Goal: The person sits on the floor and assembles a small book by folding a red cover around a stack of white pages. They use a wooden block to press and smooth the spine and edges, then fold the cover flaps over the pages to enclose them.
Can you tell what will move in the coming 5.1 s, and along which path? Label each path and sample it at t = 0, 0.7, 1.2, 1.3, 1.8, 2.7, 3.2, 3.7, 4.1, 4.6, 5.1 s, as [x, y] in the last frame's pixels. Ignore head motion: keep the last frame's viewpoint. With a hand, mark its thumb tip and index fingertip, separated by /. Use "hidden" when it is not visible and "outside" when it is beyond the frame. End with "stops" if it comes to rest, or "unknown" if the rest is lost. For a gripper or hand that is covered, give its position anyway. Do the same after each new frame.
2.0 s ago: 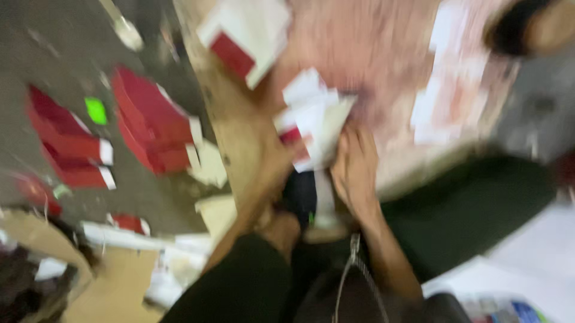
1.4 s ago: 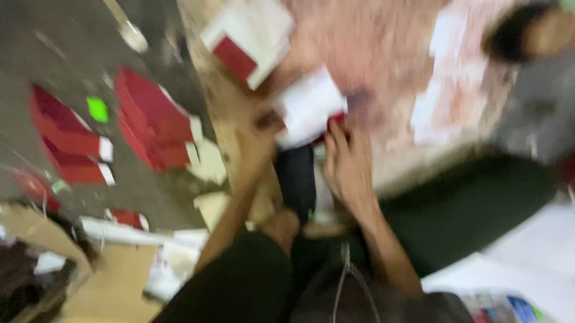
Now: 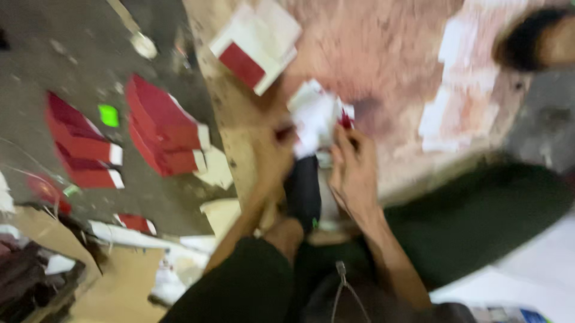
stack of red and white card blanks: [316, 121] [320, 121] [315, 119] [300, 101] [302, 106] [301, 124] [310, 117] [314, 131] [301, 113] [327, 114] [308, 122]
left hand: [295, 128]/[288, 119] [303, 118]/[294, 106] [299, 112]/[290, 100] [295, 123]/[286, 110] [297, 127]/[284, 115] [305, 123]/[290, 117] [282, 125]/[271, 124] [302, 127]/[297, 130] [294, 123]/[287, 120] [307, 135]/[300, 125] [293, 125]/[285, 119]
right hand: [334, 144]/[338, 124] [335, 143]/[340, 125] [333, 144]/[337, 125] [333, 150]/[336, 133] [331, 149]/[337, 128] [330, 156]/[335, 136] [327, 148]/[332, 135] [333, 147]/[338, 134] [331, 154]/[334, 134] [334, 153]/[338, 137] [335, 146]/[336, 129]

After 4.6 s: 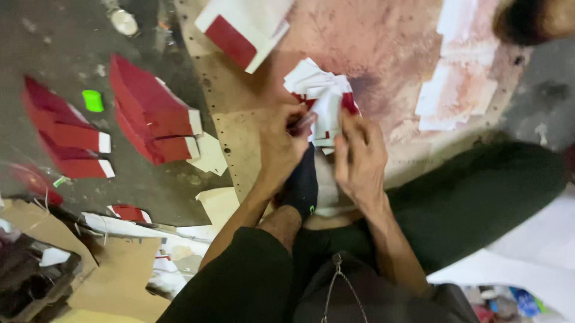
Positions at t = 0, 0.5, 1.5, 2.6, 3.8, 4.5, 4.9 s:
stack of red and white card blanks: [322, 100] [303, 110] [327, 104] [330, 109] [313, 85] stops
stack of red and white card blanks: [244, 27] [244, 27] [244, 27] [244, 27] [299, 140] [303, 135] [303, 132]
left hand: [302, 124]/[294, 113] [287, 113]/[278, 108] [309, 122]/[317, 95] [319, 136]/[317, 79] [289, 154]/[286, 136] [287, 144]/[285, 127] [287, 150]/[287, 142]
right hand: [330, 141]/[334, 125] [331, 135]/[332, 116] [325, 131]/[331, 112] [330, 136]/[346, 98] [322, 123]/[326, 119] [353, 164]/[356, 145] [334, 155]/[333, 140]

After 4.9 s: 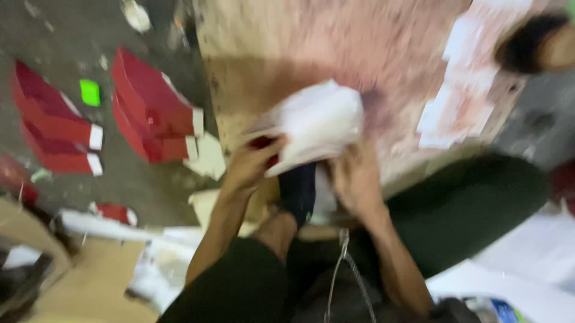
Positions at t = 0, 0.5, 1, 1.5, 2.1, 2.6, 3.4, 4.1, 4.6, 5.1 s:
stack of red and white card blanks: [310, 126] [318, 115] [317, 125] [315, 125] [306, 100] [314, 119] [313, 129] [316, 124] [309, 100] [310, 102]
left hand: [289, 145]/[289, 137] [301, 134]/[298, 120] [300, 141]/[291, 121] [293, 114]/[284, 100] [297, 122]/[296, 108] [290, 136]/[290, 127] [292, 151]/[288, 134] [300, 115]/[289, 104] [287, 122]/[274, 114] [304, 109]/[287, 88]
right hand: [339, 152]/[339, 136] [346, 135]/[348, 118] [340, 134]/[348, 114] [335, 131]/[340, 112] [331, 142]/[341, 122] [332, 140]/[340, 121] [331, 150]/[342, 132] [324, 136]/[336, 115] [326, 131]/[335, 110] [329, 141]/[335, 122]

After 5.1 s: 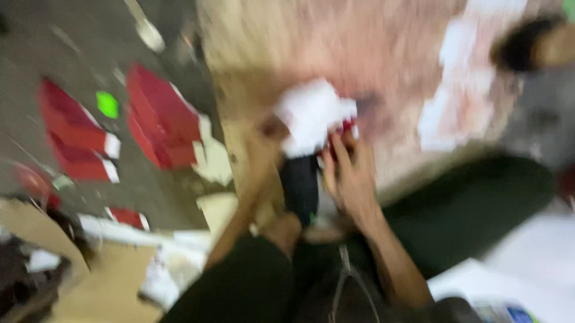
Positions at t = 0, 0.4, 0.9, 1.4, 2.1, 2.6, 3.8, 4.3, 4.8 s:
stack of red and white card blanks: [311, 118] [318, 136] [315, 132] [317, 135] [304, 125] [302, 114] [310, 129] [327, 124] [318, 116]
left hand: [305, 125]/[289, 106] [306, 130]/[285, 108] [295, 124]/[280, 104] [301, 121]/[288, 103] [301, 138]/[290, 127] [299, 129]/[288, 121] [305, 130]/[295, 125] [323, 140]/[325, 118] [319, 145]/[322, 122]
right hand: [330, 155]/[336, 136] [332, 152]/[338, 132] [323, 155]/[333, 136] [326, 156]/[333, 137] [325, 160]/[333, 141] [328, 166]/[333, 146] [339, 145]/[340, 135] [344, 147]/[337, 122] [318, 99]/[337, 64]

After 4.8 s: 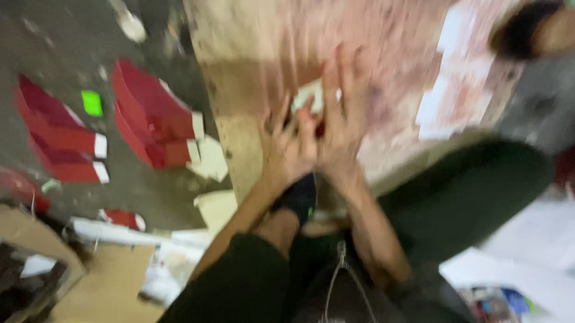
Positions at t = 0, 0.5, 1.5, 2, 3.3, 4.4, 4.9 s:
stack of red and white card blanks: [314, 108] [322, 126] [340, 107] [313, 118] [324, 102] [306, 117] [312, 120]
left hand: [317, 138]/[319, 114] [318, 142]/[317, 85] [324, 128]/[323, 113] [321, 131]/[322, 124] [312, 139]/[322, 91] [305, 140]/[299, 98] [328, 142]/[287, 86]
right hand: [314, 90]/[333, 52] [340, 148]/[352, 120] [339, 130]/[370, 85] [342, 112]/[345, 93] [312, 173]/[333, 112] [308, 150]/[339, 88] [354, 149]/[358, 73]

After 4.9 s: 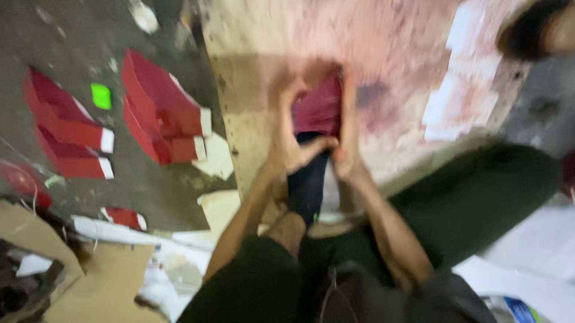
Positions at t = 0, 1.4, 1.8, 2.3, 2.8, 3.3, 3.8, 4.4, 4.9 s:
stack of red and white card blanks: [318, 108] [317, 101] [326, 96] [323, 105] [330, 120] [319, 125] [320, 121] [336, 95] [324, 121]
left hand: [333, 132]/[294, 72] [321, 108]/[302, 80] [329, 114]/[303, 70] [313, 105]/[320, 91] [315, 106]/[318, 93] [317, 110]/[315, 98] [318, 129]/[317, 113] [310, 111]/[317, 89] [311, 119]/[316, 101]
right hand: [362, 137]/[366, 61] [323, 142]/[324, 120] [330, 123]/[382, 82] [338, 131]/[350, 93] [333, 127]/[359, 87] [324, 140]/[343, 105] [330, 135]/[331, 108] [331, 117]/[336, 85] [324, 120]/[333, 91]

